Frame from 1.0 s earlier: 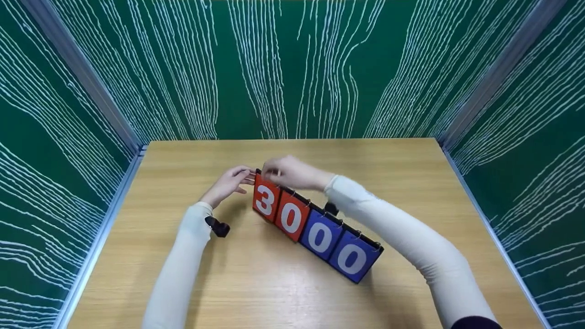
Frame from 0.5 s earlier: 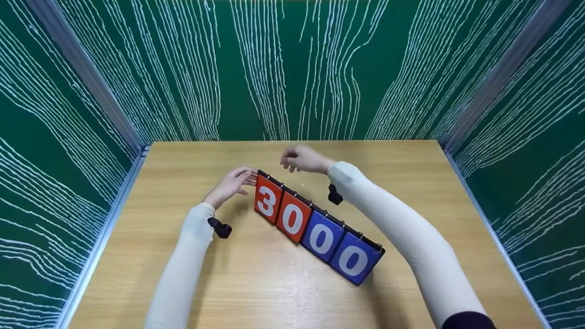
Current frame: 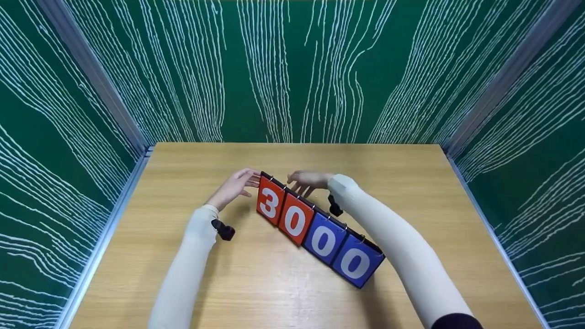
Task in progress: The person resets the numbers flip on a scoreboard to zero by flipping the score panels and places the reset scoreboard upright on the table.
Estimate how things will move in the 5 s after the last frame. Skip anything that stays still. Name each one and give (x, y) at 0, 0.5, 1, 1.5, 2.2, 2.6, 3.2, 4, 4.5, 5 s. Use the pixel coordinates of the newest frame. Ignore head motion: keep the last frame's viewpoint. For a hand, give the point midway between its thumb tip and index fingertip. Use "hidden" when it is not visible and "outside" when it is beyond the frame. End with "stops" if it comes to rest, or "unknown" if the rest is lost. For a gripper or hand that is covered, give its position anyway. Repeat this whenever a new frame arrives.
red number flip cards: hidden hidden hidden hidden hidden hidden (285, 177) (288, 160) (273, 158) (248, 184)
right hand: (300, 179) (303, 188) (300, 190) (297, 191) (298, 193) (306, 189) (313, 174) (316, 143) (292, 144) (266, 191)

